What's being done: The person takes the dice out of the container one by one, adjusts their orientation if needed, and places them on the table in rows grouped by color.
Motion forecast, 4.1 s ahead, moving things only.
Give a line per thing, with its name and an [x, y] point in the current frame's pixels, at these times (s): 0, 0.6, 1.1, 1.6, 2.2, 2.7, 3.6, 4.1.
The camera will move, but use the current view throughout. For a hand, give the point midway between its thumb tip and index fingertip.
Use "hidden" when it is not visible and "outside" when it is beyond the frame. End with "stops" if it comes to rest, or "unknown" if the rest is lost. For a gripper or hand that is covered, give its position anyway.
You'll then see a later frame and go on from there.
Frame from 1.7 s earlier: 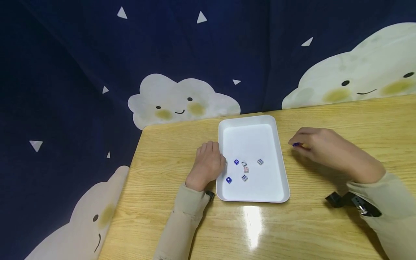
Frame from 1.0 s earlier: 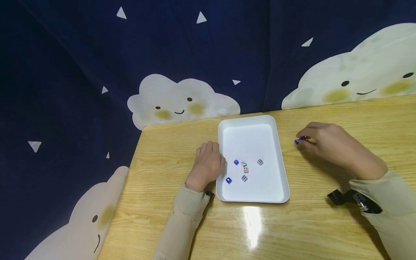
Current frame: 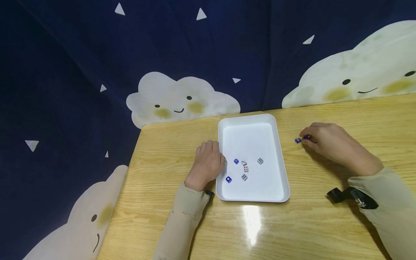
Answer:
right hand: [303, 139] [302, 141] [303, 141] [303, 141] [298, 140] [287, 145] [244, 166] [235, 174]

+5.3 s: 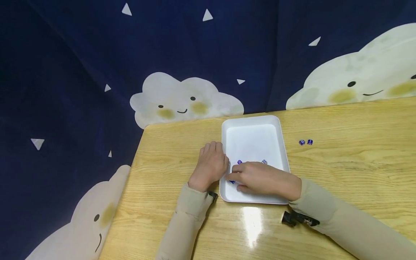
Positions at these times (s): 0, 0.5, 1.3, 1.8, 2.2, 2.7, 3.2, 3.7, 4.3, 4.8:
blue die: [233, 181] [235, 184] hidden hidden hidden hidden [244, 182] [250, 179] [257, 173] [261, 170]
right hand: [234, 183] [236, 187] [239, 191] [241, 193] [242, 190] [243, 188] [246, 182] [253, 177] [258, 173] [262, 170]

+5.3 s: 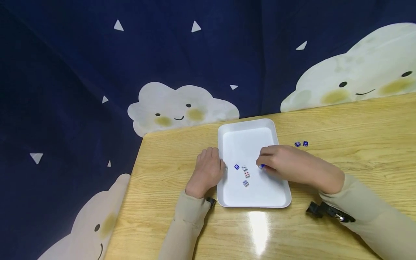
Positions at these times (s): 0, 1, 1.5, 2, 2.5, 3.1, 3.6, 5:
blue die: [263, 166] [272, 155] [277, 150] [283, 147] [286, 145] [289, 145] [292, 144] [287, 144]
right hand: [262, 166] [273, 158] [278, 153] [283, 151] [286, 149] [288, 148] [291, 147] [287, 148]

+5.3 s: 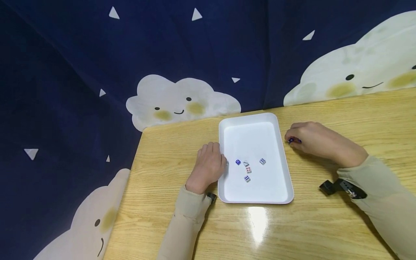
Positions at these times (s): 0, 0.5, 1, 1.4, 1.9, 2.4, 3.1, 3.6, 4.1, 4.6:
right hand: [291, 144] [291, 143] [292, 142] [291, 142] [287, 142] [279, 145] [255, 153] [251, 157] [244, 156] [237, 153]

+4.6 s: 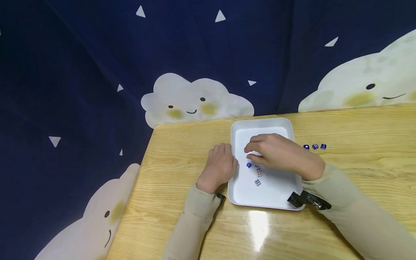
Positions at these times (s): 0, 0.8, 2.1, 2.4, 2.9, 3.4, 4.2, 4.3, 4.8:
blue die: [249, 165] [249, 162] [251, 163] [251, 163] [251, 163] [251, 164] [252, 157] [252, 157] [258, 154]
right hand: [250, 156] [249, 164] [252, 167] [252, 167] [252, 167] [252, 167] [254, 160] [254, 160] [260, 157]

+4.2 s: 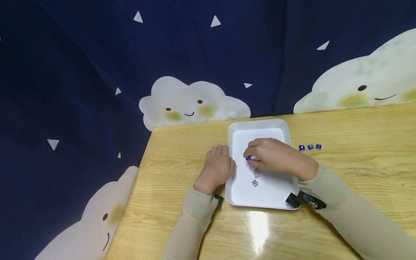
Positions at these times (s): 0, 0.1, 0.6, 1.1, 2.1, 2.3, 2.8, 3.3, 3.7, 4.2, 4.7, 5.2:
blue die: [248, 158] [249, 158] [254, 155] [266, 155] [279, 152] [282, 151] [288, 148] [295, 146] [300, 145] [307, 144] [314, 143] [318, 141]
right hand: [250, 160] [251, 160] [256, 157] [267, 157] [279, 156] [282, 155] [288, 151] [295, 149] [300, 148] [306, 146] [312, 145] [317, 143]

